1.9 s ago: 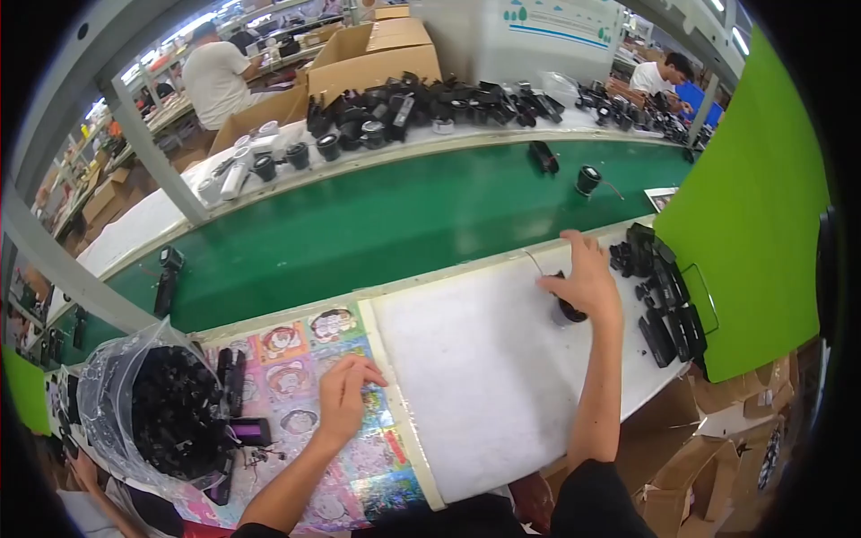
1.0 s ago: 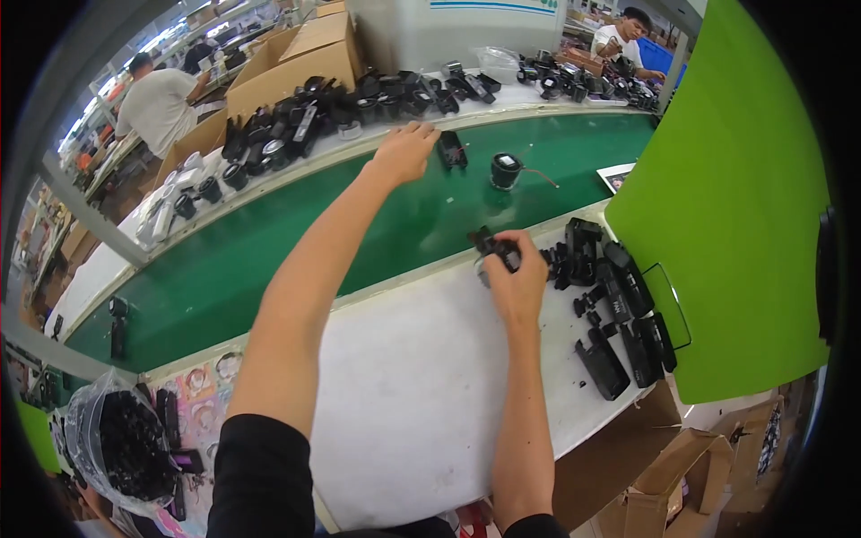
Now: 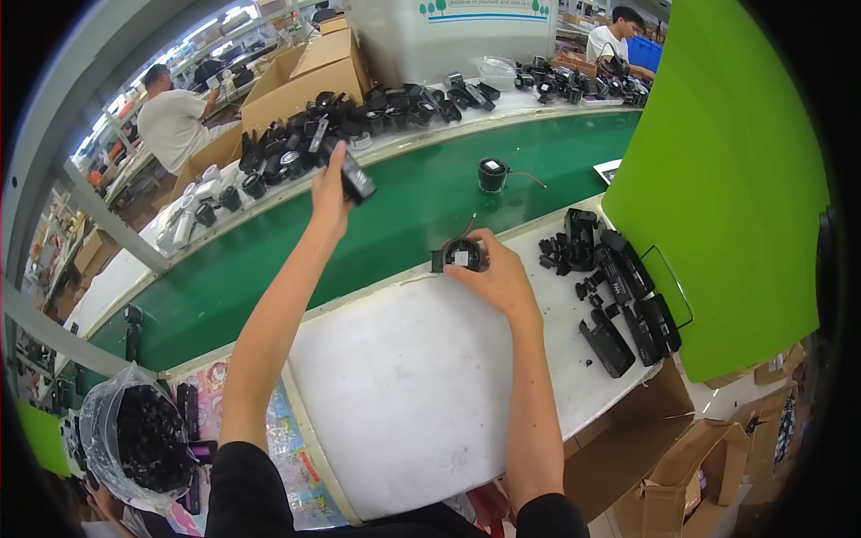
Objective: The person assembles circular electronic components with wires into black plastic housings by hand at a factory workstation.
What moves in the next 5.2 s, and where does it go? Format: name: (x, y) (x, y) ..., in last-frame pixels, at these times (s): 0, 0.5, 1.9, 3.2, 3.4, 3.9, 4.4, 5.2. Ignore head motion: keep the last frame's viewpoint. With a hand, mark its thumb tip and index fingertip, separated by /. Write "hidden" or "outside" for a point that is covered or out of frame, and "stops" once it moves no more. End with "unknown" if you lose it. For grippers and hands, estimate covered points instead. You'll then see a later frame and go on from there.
round black fan head with wires: (461, 257) (406, 270) (346, 339) (334, 331) (284, 236) (297, 209) (289, 210) (289, 210)
black plastic handle housing: (352, 175) (321, 348) (347, 400) (333, 400) (285, 306) (308, 253) (297, 251) (297, 251)
round black fan head with wires: (492, 175) (492, 175) (492, 175) (492, 175) (492, 175) (492, 175) (492, 175) (339, 303)
left hand: (339, 144)/(347, 160) (291, 334)/(327, 330) (349, 378)/(364, 370) (342, 367)/(350, 359) (290, 264)/(302, 270) (307, 228)/(288, 233) (283, 345)/(281, 341) (270, 337)/(302, 316)
right hand: (450, 267)/(474, 242) (426, 251)/(398, 248) (339, 339)/(330, 306) (341, 336)/(334, 296) (372, 292)/(374, 260) (389, 271)/(395, 255) (398, 279)/(400, 280) (284, 361)/(246, 331)

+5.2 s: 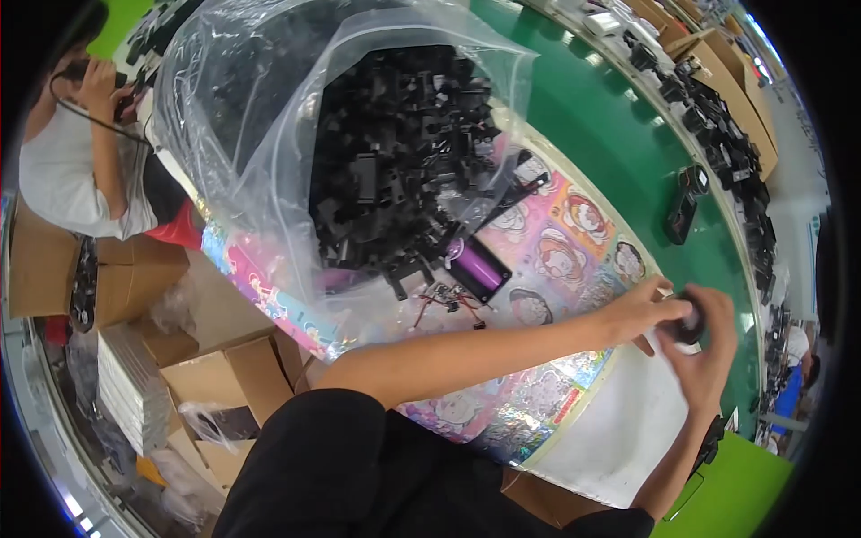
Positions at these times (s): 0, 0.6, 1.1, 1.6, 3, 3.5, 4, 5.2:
round black fan head with wires: (685, 320) (664, 299) (661, 300) (660, 304) (658, 360) (655, 355) (654, 357) (634, 336)
small black plastic hinge clip: hidden hidden hidden (480, 218) (660, 321) (653, 302) (642, 315) (634, 280)
left hand: (684, 309)/(674, 296) (654, 323)/(664, 301) (656, 320)/(663, 297) (666, 298)/(665, 296) (658, 325)/(649, 328) (659, 303)/(653, 309) (654, 330)/(648, 319) (646, 275)/(649, 264)
right hand: (668, 334)/(694, 291) (474, 190)/(479, 162) (483, 196)/(488, 167) (487, 235)/(488, 206) (668, 337)/(678, 328) (665, 321)/(670, 301) (650, 333)/(640, 307) (590, 344)/(660, 305)

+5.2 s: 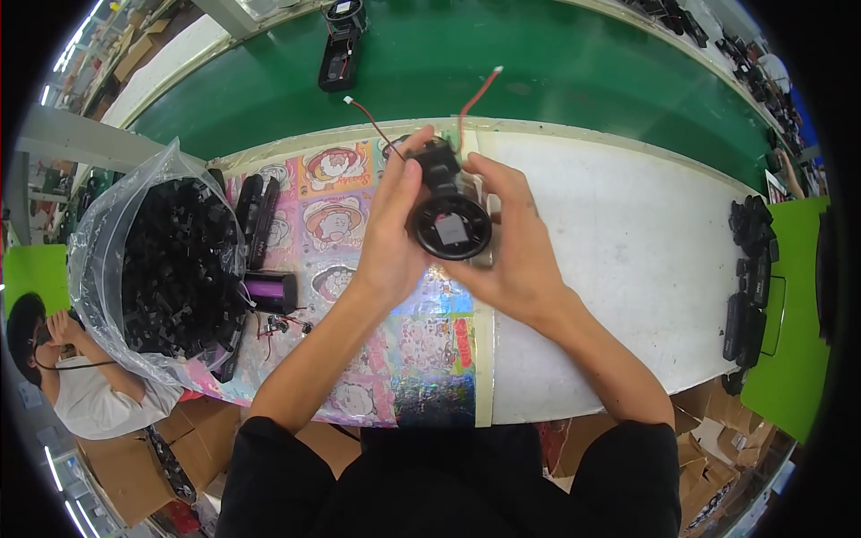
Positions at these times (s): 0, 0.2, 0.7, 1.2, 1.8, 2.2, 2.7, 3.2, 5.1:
round black fan head with wires: (452, 225) (501, 179) (503, 183) (674, 127) (505, 250) (521, 273) stops
small black plastic hinge clip: (436, 160) (478, 126) (482, 134) (647, 92) (490, 207) (506, 220) (506, 220) (506, 220) hidden
left hand: (404, 155)/(434, 131) (424, 158)/(437, 124) (432, 163)/(435, 148) (429, 166)/(441, 163) (444, 173)/(445, 159) (452, 178)/(448, 161) (450, 182)/(445, 156) (447, 179)/(443, 143) (487, 229)/(492, 209)
right hand: (441, 263)/(473, 158) (481, 213)/(516, 135) (479, 218)/(517, 147) (667, 135)/(678, 102) (516, 272)/(518, 194) (552, 171)/(537, 155) (557, 182)/(550, 170) (571, 168)/(566, 160) (518, 228)/(509, 212)

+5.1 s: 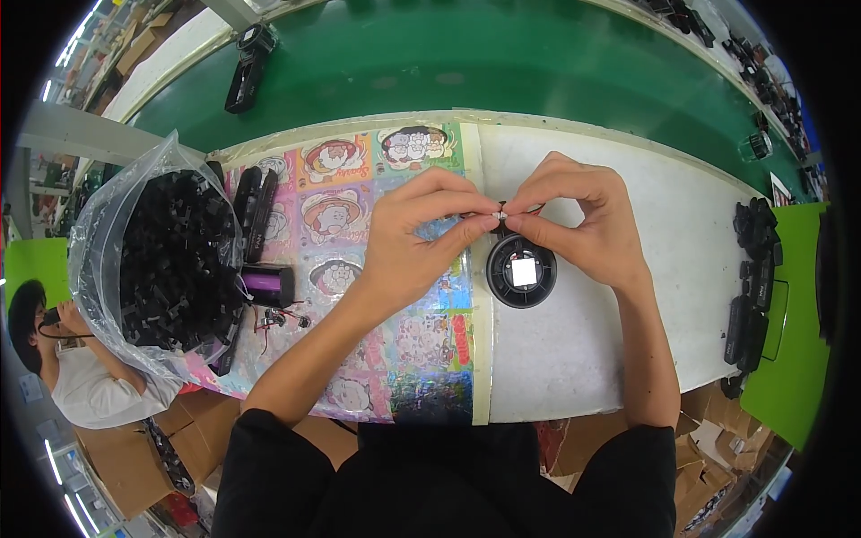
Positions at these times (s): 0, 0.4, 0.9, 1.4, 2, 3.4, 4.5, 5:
round black fan head with wires: (522, 270) (522, 270) (522, 270) (522, 270) (522, 270) (520, 269) (699, 172) (707, 276)
small black plastic hinge clip: hidden hidden hidden hidden hidden (505, 215) (662, 141) hidden
left hand: (488, 225)/(493, 204) (488, 224)/(493, 204) (488, 224)/(492, 206) (487, 225)/(491, 210) (483, 226)/(489, 209) (454, 189)/(463, 172) (455, 185)/(467, 182) (503, 195)/(505, 195)
right hand: (519, 223)/(511, 208) (518, 225)/(512, 207) (519, 225)/(512, 208) (519, 223)/(513, 206) (517, 223)/(514, 208) (535, 268)/(548, 234) (699, 163)/(689, 161) (751, 236)/(760, 244)

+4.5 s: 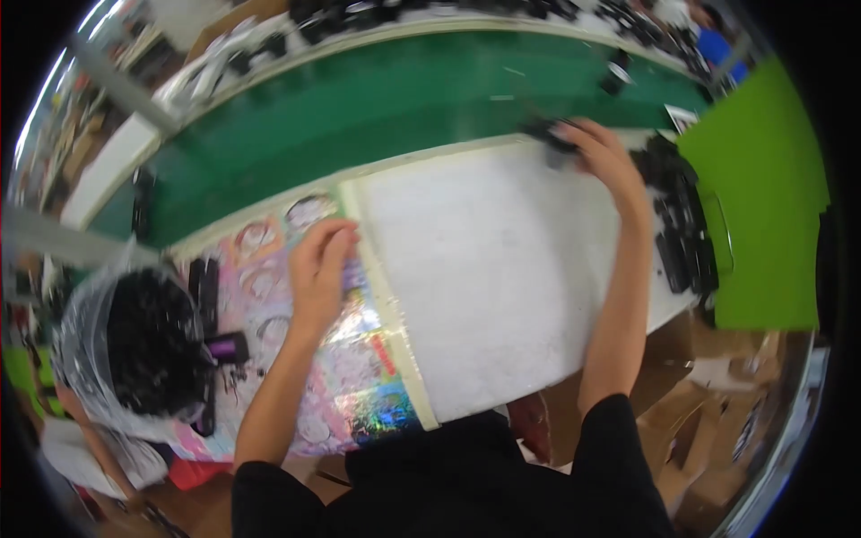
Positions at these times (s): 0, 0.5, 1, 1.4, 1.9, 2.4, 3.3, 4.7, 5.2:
round black fan head with wires: (565, 140) (619, 225) stops
small black plastic hinge clip: (535, 128) hidden hidden hidden hidden (609, 193) stops
round black fan head with wires: (613, 79) (613, 79) (613, 79) (613, 79) (613, 79) (596, 76) (291, 213) (311, 232) (322, 257)
small black plastic hinge clip: hidden hidden hidden (171, 319) (471, 77) hidden hidden (360, 143) (339, 201)
left hand: (345, 232)/(357, 227) (381, 228)/(384, 227) (385, 233)/(376, 229) (400, 240)/(392, 225) (356, 231)/(371, 235) (375, 236)/(378, 241) (311, 211)/(305, 180) (342, 235)/(341, 202) (348, 242)/(349, 203)
right hand: (569, 131)/(564, 135) (647, 171)/(664, 175) (194, 306)/(187, 293) (176, 325)/(182, 306) (468, 85)/(471, 73) (592, 73)/(624, 80) (365, 174)/(332, 205) (371, 142)/(368, 127) (344, 206)/(334, 191)

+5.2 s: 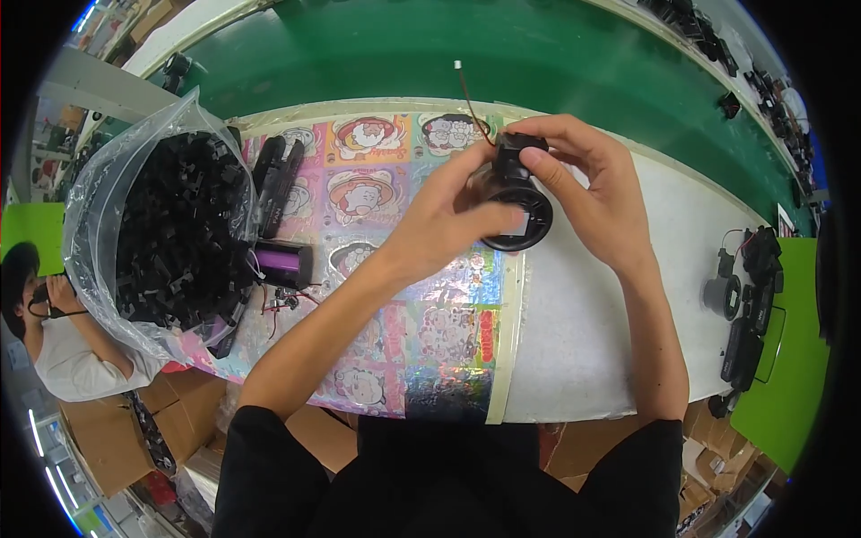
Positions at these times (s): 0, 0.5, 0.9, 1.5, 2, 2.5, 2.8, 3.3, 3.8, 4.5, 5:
round black fan head with wires: (515, 214) (523, 217) (684, 116) (751, 169) (742, 138) (656, 85) (608, 108) (614, 135) (618, 158) (625, 33) (636, 42)
small black plastic hinge clip: (522, 145) (488, 141) (599, 31) (730, 125) (726, 94) (603, 112) (559, 148) (563, 174) (561, 190) (552, 62) (590, 54)
black plastic handle housing: (728, 105) (728, 105) (728, 105) (728, 105) (669, 11) (581, 223) (563, 231) (555, 238) (562, 252) (591, 132) (610, 98)
left hand: (516, 198)/(520, 150) (460, 148)/(488, 151) (503, 58)/(501, 48) (716, 118)/(692, 74) outside (543, 149)/(569, 157) (551, 173)/(566, 161) (571, 192)/(566, 185) (569, 200)/(567, 198) (570, 79)/(564, 78) (602, 65)/(591, 68)
right hand: (529, 155)/(517, 130) (506, 148)/(490, 141) (606, 83)/(592, 73) (732, 156)/(715, 141) (730, 123)/(703, 123) (645, 56)/(610, 48) (580, 89)/(560, 83) (585, 123)/(574, 94) (573, 149)/(567, 105) (573, 143)/(575, 112) (675, 78)/(673, 62)

